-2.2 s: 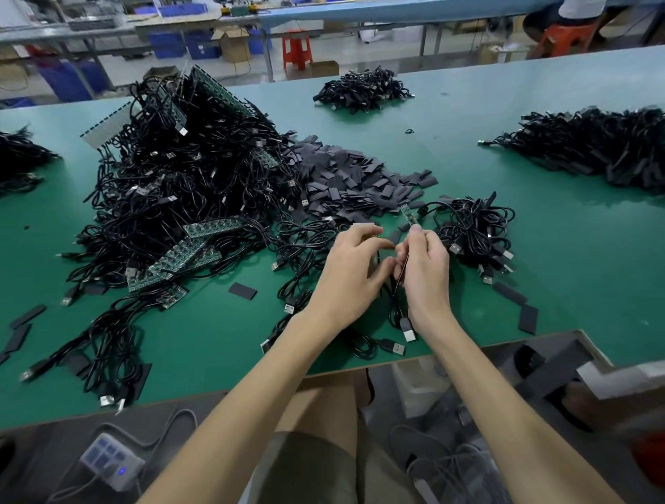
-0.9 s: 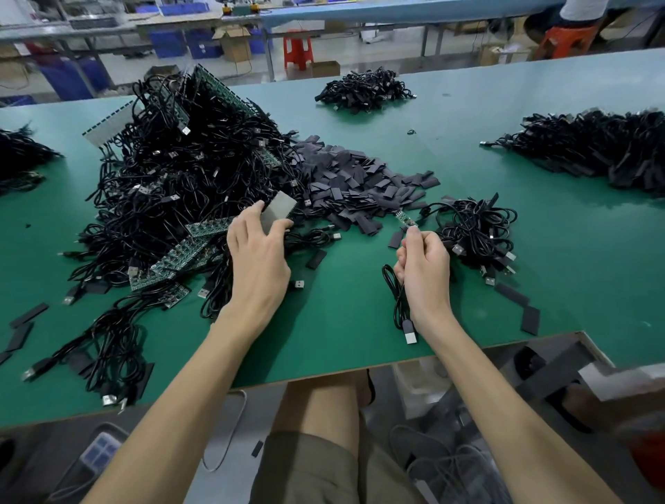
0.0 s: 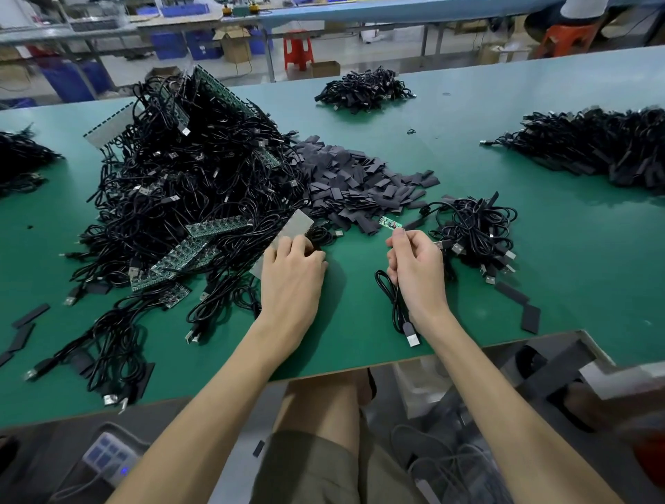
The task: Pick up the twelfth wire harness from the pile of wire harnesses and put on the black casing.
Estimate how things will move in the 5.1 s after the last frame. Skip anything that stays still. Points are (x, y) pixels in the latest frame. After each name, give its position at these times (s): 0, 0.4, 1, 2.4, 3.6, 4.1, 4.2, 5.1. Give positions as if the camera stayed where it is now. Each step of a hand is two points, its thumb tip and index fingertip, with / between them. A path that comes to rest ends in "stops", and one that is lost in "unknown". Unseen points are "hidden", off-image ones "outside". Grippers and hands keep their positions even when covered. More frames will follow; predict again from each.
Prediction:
black USB wire harness with small circuit board: (395, 292) (395, 293) (395, 303) (394, 307) (397, 312) (396, 313) stops
flat black casing sleeve: (326, 263) (330, 265) (363, 244) (341, 235) (354, 243) (358, 242) (358, 242) (322, 231)
left hand: (319, 258)/(317, 256) (330, 266)/(330, 256) (355, 245)/(356, 235) (337, 238)/(339, 230) (351, 247)/(352, 237) (355, 246)/(360, 234) (357, 247)/(360, 234) (323, 235)/(329, 225)
right hand: (397, 230)/(387, 247) (394, 230)/(385, 249) (372, 239)/(371, 260) (365, 247)/(356, 259) (365, 245)/(368, 258) (367, 248)/(362, 263) (366, 250)/(362, 266) (355, 255)/(345, 272)

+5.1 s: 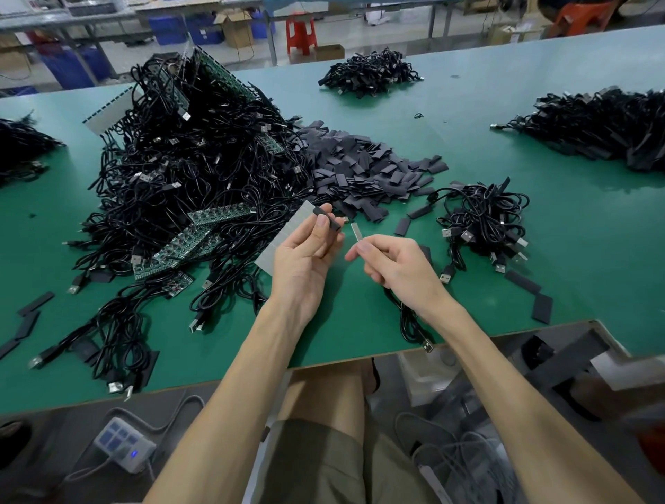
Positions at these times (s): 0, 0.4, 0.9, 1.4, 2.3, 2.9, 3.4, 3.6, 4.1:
flat black casing sleeve: (326, 218) (336, 220) (336, 220) (338, 218) (344, 226) (350, 230) (352, 234) (350, 232) (346, 227)
left hand: (327, 222)/(334, 212) (337, 222)/(350, 220) (336, 221)/(349, 212) (335, 222)/(345, 207) (345, 227)/(345, 209) (350, 230)/(346, 220) (346, 231)/(350, 228) (356, 237)/(356, 226) (350, 231)/(352, 224)
right hand: (360, 243)/(350, 260) (355, 252)/(348, 266) (358, 252)/(350, 267) (358, 250)/(349, 264) (357, 241)/(352, 262) (363, 244)/(356, 260) (370, 235)/(361, 258) (374, 231)/(365, 255) (370, 233)/(359, 250)

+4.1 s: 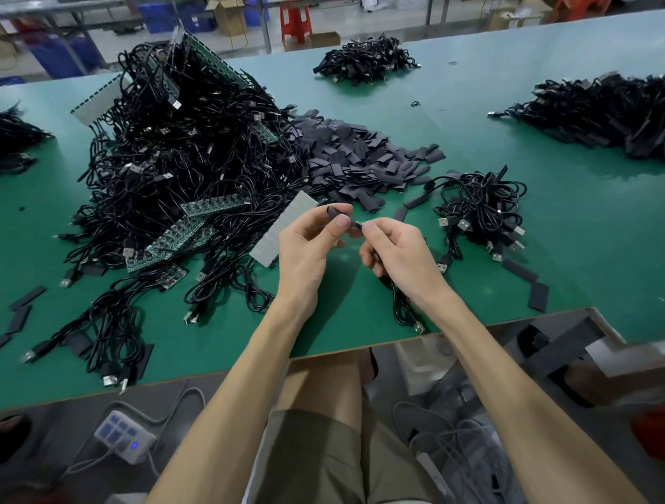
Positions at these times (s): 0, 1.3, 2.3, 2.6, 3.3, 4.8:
black USB wire harness with small circuit board: (397, 294) (398, 296) (396, 291) (396, 290) (365, 276) (462, 225)
flat black casing sleeve: (341, 217) (344, 219) (348, 220) (347, 219) (325, 213) hidden
left hand: (345, 221)/(347, 214) (346, 223)/(353, 218) (355, 229)/(358, 224) (353, 229)/(359, 222) (313, 202)/(335, 205) (470, 208)/(441, 212)
right hand: (365, 223)/(354, 240) (360, 231)/(350, 240) (363, 235)/(360, 246) (364, 234)/(360, 246) (346, 244)/(345, 244) (386, 241)/(381, 235)

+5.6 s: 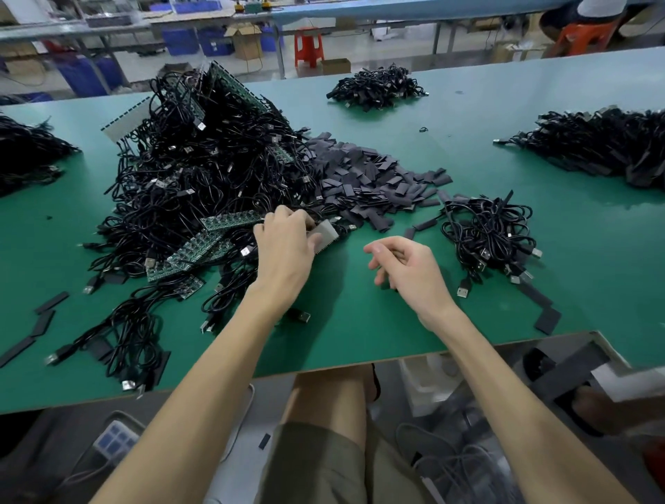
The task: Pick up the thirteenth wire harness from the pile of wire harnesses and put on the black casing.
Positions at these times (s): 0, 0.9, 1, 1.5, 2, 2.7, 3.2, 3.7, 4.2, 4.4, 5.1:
grey circuit board strip with attached black cables: (301, 247) (320, 271) (320, 271) (295, 272) (252, 272) (262, 279) stops
black USB wire harness with small circuit board: hidden (354, 236) (354, 236) (358, 239) (377, 242) (376, 245) (374, 282) (362, 294) (374, 287) (377, 295) (392, 299)
left hand: (317, 234)/(309, 226) (366, 253)/(355, 257) (362, 252)/(353, 256) (332, 260)/(318, 254) (279, 278)/(298, 248) (378, 247)/(380, 241) (373, 234)/(389, 254) (373, 245)/(381, 261) (359, 239)/(362, 244) (350, 243)/(358, 224) (363, 230)/(367, 226)
right hand: (377, 247)/(369, 253) (370, 264)/(373, 263) (368, 262)/(371, 263) (401, 231)/(406, 232) (422, 225)/(428, 223) (410, 224)/(405, 221) (398, 229)/(388, 230) (377, 239)/(373, 241) (397, 236)/(391, 244) (391, 239)/(380, 242) (393, 234)/(380, 235)

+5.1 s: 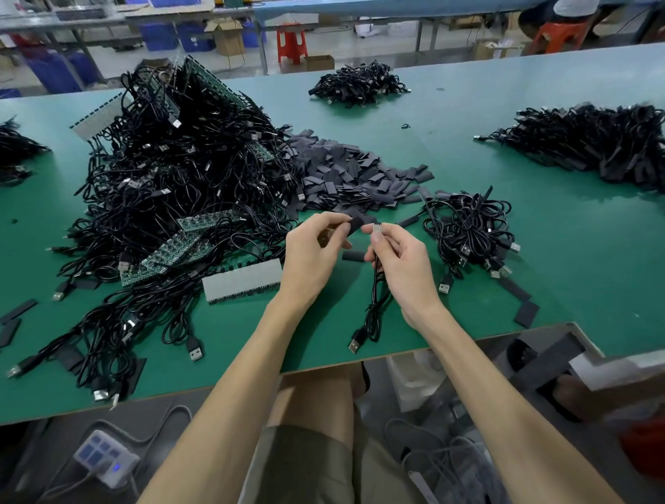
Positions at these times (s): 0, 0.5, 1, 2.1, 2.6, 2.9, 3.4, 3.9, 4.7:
black USB wire harness with small circuit board: (376, 296) (376, 297) (382, 298) (395, 302) (397, 306) (397, 306) (397, 304) (388, 298) (394, 303)
flat black casing sleeve: (354, 223) (361, 236) (347, 228) (338, 218) (340, 221) (341, 223) (353, 231) (341, 225) (350, 233)
left hand: (345, 228)/(349, 224) (356, 242)/(363, 230) (348, 238)/(346, 221) (341, 221)/(347, 218) (344, 226)/(347, 223) (346, 228)/(351, 226) (358, 239)/(363, 227) (340, 222)/(348, 226) (350, 230)/(355, 242)
right hand: (375, 231)/(362, 232) (374, 236)/(365, 247) (375, 229)/(361, 232) (371, 235)/(370, 242) (369, 238)/(368, 247) (369, 239)/(367, 247) (370, 235)/(376, 242) (359, 242)/(351, 253) (362, 245)/(361, 258)

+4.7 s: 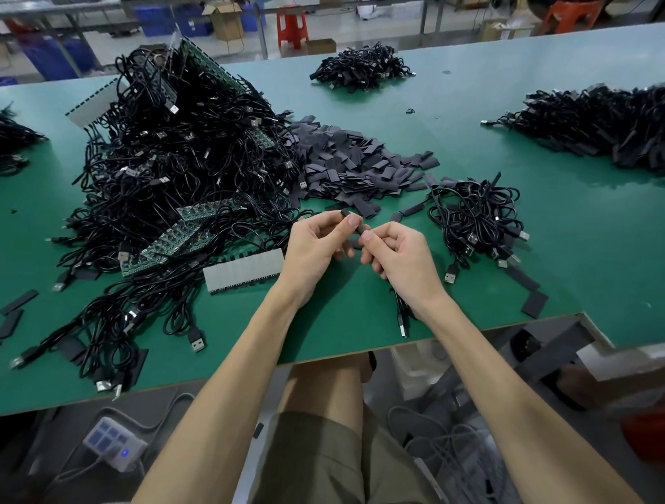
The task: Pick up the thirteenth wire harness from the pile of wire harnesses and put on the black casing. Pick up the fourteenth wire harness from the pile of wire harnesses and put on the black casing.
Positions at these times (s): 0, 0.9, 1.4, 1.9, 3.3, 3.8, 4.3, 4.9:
grey circuit board strip with attached black cables: (243, 270) (243, 270) (243, 270) (243, 270) (248, 271) (264, 271) (303, 274) (303, 274)
black USB wire harness with small circuit board: (398, 293) (396, 290) (392, 288) (367, 252) (430, 236) stops
flat black casing sleeve: (353, 221) (356, 221) (351, 217) (371, 212) hidden hidden hidden hidden
left hand: (353, 219)/(359, 231) (353, 222)/(361, 220) (348, 215)/(359, 217) (360, 218)/(368, 214) (283, 244)/(277, 238) (288, 270)/(283, 249) (344, 253)/(334, 248) (343, 246)/(339, 253)
right hand: (366, 234)/(365, 247) (367, 234)/(366, 247) (363, 231)/(365, 242) (373, 221)/(373, 238) (367, 231)/(363, 240) (353, 242)/(352, 245) (347, 263)/(348, 257) (344, 258)/(352, 257)

